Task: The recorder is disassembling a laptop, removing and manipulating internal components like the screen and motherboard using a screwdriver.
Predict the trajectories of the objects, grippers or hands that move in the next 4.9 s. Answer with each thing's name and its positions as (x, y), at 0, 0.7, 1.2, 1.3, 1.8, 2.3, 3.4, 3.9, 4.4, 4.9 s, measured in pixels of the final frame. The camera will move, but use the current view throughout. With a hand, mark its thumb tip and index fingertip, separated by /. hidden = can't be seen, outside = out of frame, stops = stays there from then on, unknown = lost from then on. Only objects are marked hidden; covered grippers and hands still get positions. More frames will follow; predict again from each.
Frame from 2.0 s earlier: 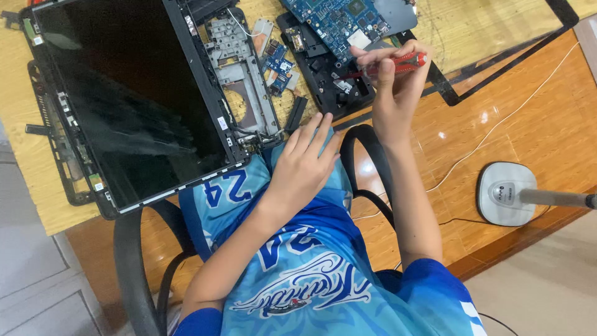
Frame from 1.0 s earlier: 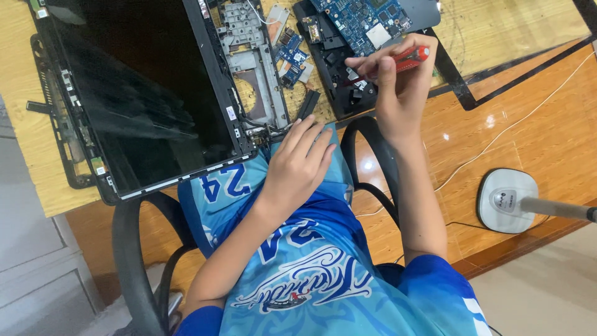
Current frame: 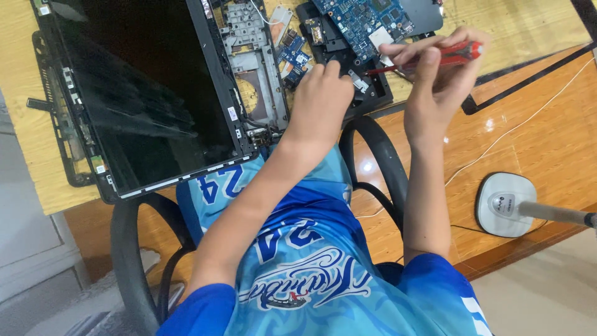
red-handled screwdriver: (446, 57) (466, 62) (491, 69) (494, 70) (432, 107) (324, 177) (302, 156) (307, 118) (285, 112) (286, 112)
thin red screwdriver shaft: (379, 71) (402, 72) (422, 77) (424, 77) (344, 108) (251, 145) (241, 143) (244, 135) stops
tiny screw: hidden hidden hidden hidden hidden (237, 122) (225, 129) (213, 146) hidden hidden
left hand: (333, 97)/(341, 91) (351, 89)/(346, 88) (348, 103)/(351, 99) (354, 95)/(357, 95) (283, 98)/(290, 96) (223, 128)/(239, 121) (215, 139)/(230, 130) (213, 151)/(208, 147) (231, 161)/(230, 156) (226, 150)/(225, 145)
right hand: (427, 48)/(440, 43) (454, 49)/(463, 53) (479, 56)/(484, 62) (483, 56)/(487, 60) (454, 104)/(442, 87) (311, 196)/(338, 163) (302, 161)/(316, 139) (302, 111)/(311, 104) (266, 107)/(282, 101) (265, 110)/(281, 103)

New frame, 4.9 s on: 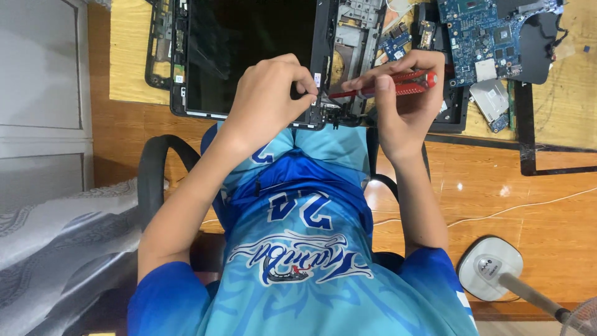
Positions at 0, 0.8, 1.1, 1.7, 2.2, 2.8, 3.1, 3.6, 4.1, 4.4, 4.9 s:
red-handled screwdriver: (399, 85) (395, 88) (392, 88) (386, 92) (387, 92) (387, 93) (387, 92) (388, 91) (388, 92) (387, 93) (375, 97)
left hand: (309, 98)/(310, 93) (312, 105)/(311, 103) (307, 117)/(306, 106) (316, 139)/(311, 111) (316, 140)/(311, 107) (318, 139)/(313, 103) (316, 139)/(314, 102) (314, 137)/(313, 99) (302, 130)/(311, 100) stops
right hand: (381, 74)/(398, 74) (376, 77)/(394, 75) (374, 79)/(390, 77) (367, 84)/(384, 82) (366, 85)/(384, 81) (365, 86)/(383, 84) (366, 85)/(382, 82) (369, 83)/(386, 81) (367, 85)/(384, 83) (363, 86)/(383, 77) (350, 93)/(367, 82)

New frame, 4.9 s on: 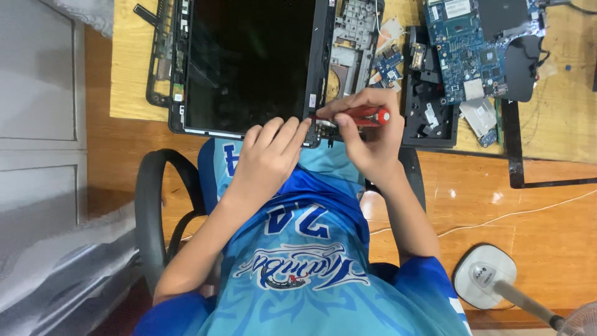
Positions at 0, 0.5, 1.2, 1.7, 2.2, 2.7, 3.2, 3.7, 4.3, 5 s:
red-handled screwdriver: (365, 118) (371, 114) (379, 120) (377, 120) (375, 120) (374, 123) (372, 125) (382, 119) (381, 121) (440, 136)
thin red screwdriver shaft: (325, 119) (328, 117) (333, 121) (331, 124) (331, 125) (330, 127) (331, 129) (335, 121) (338, 119) (370, 151)
left hand: (296, 146)/(305, 119) (298, 151)/(302, 126) (298, 145)/(306, 121) (296, 142)/(309, 120) (295, 142)/(309, 119) (301, 144)/(310, 126) (298, 143)/(311, 121) (305, 152)/(307, 121) (305, 154)/(301, 109) (319, 153)/(315, 109)
right hand: (340, 114)/(356, 103) (348, 109)/(365, 99) (355, 110)/(372, 103) (356, 111)/(373, 103) (354, 112)/(369, 105) (353, 115)/(369, 108) (350, 117)/(366, 112) (362, 110)/(378, 103) (359, 112)/(375, 110) (433, 121)/(411, 119)

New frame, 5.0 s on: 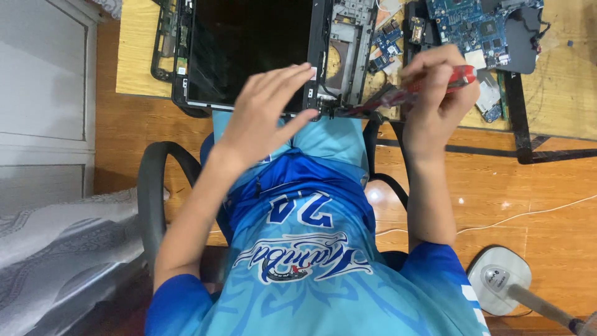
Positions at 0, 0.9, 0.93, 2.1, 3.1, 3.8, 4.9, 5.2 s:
red-handled screwdriver: (433, 84) (340, 102) (338, 102) (393, 65) (398, 67) (407, 63) (391, 71) (391, 72)
thin red screwdriver shaft: (366, 107) (250, 67) (253, 69) (339, 77) (342, 82) (346, 79) (335, 85) (335, 86)
left hand: (316, 117)/(311, 71) (246, 62)/(255, 55) (249, 63)/(258, 57) (295, 88)/(301, 69) (310, 97)/(307, 88) (289, 104)/(302, 92) (303, 119)/(301, 100) (302, 119)/(301, 99)
right hand: (425, 66)/(404, 73) (348, 98)/(332, 89) (347, 98)/(331, 88) (362, 62)/(357, 63) (366, 65)/(361, 68) (372, 57)/(365, 62) (354, 69)/(351, 71) (354, 69)/(351, 71)

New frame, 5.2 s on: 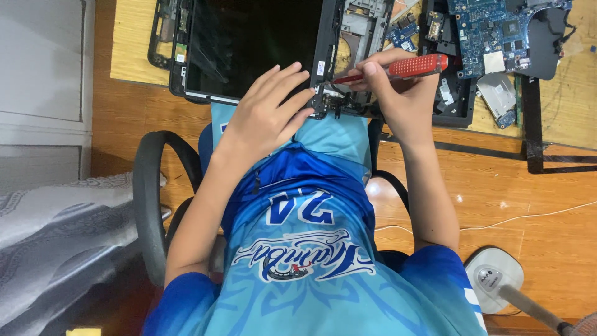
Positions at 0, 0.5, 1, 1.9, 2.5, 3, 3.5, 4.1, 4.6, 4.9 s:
red-handled screwdriver: (409, 68) (420, 66) (413, 71) (412, 69) (414, 68) (420, 65) (423, 65) (419, 71) (429, 74) (403, 66)
thin red screwdriver shaft: (347, 79) (354, 73) (352, 78) (351, 78) (354, 78) (356, 72) (360, 71) (353, 81) (276, 30) (295, 29)
left hand: (310, 113)/(310, 91) (311, 115)/(308, 89) (311, 115)/(306, 83) (317, 116)/(309, 80) (318, 117)/(312, 83) (319, 116)/(311, 82) (319, 117)/(310, 80) (335, 97)/(336, 58) (298, 46)/(299, 35) (310, 39)/(308, 21)
right hand: (369, 63)/(366, 65) (381, 61)/(377, 63) (373, 69)/(369, 65) (372, 67)/(373, 59) (375, 65)/(374, 58) (383, 60)/(380, 55) (386, 59)/(383, 53) (379, 67)/(376, 64) (393, 64)/(392, 62) (378, 65)/(382, 45)

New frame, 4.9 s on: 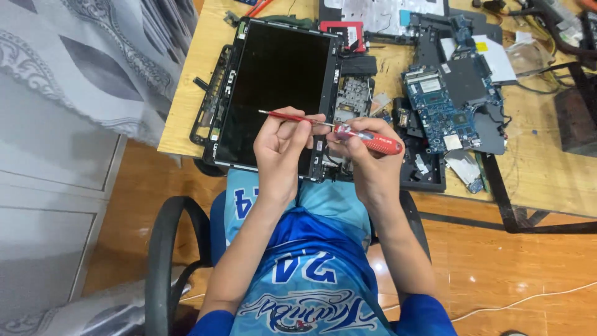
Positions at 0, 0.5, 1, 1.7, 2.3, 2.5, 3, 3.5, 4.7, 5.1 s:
red-handled screwdriver: (370, 139) (380, 141) (374, 138) (364, 135) (381, 141) (378, 147) (353, 157) (355, 157) (363, 151) (366, 150)
thin red screwdriver shaft: (294, 118) (309, 133) (310, 156) (325, 150) (335, 146) (332, 149) (322, 153) (324, 152) (327, 151) (328, 150)
left hand: (304, 123)/(302, 113) (321, 137)/(321, 129) (325, 158)/(324, 148) (319, 159)/(324, 149) (298, 168)/(299, 150) (303, 176)/(301, 157) (307, 176)/(307, 152) (310, 177)/(312, 149) (314, 186)/(311, 154) (316, 186)/(312, 152)
right hand: (352, 139)/(355, 126) (369, 135)/(361, 129) (358, 135)/(352, 135) (346, 132)/(340, 135) (356, 133)/(349, 138) (352, 143)/(345, 144) (328, 153)/(332, 151) (329, 153)/(332, 151) (338, 146)/(337, 146) (341, 144)/(338, 145)

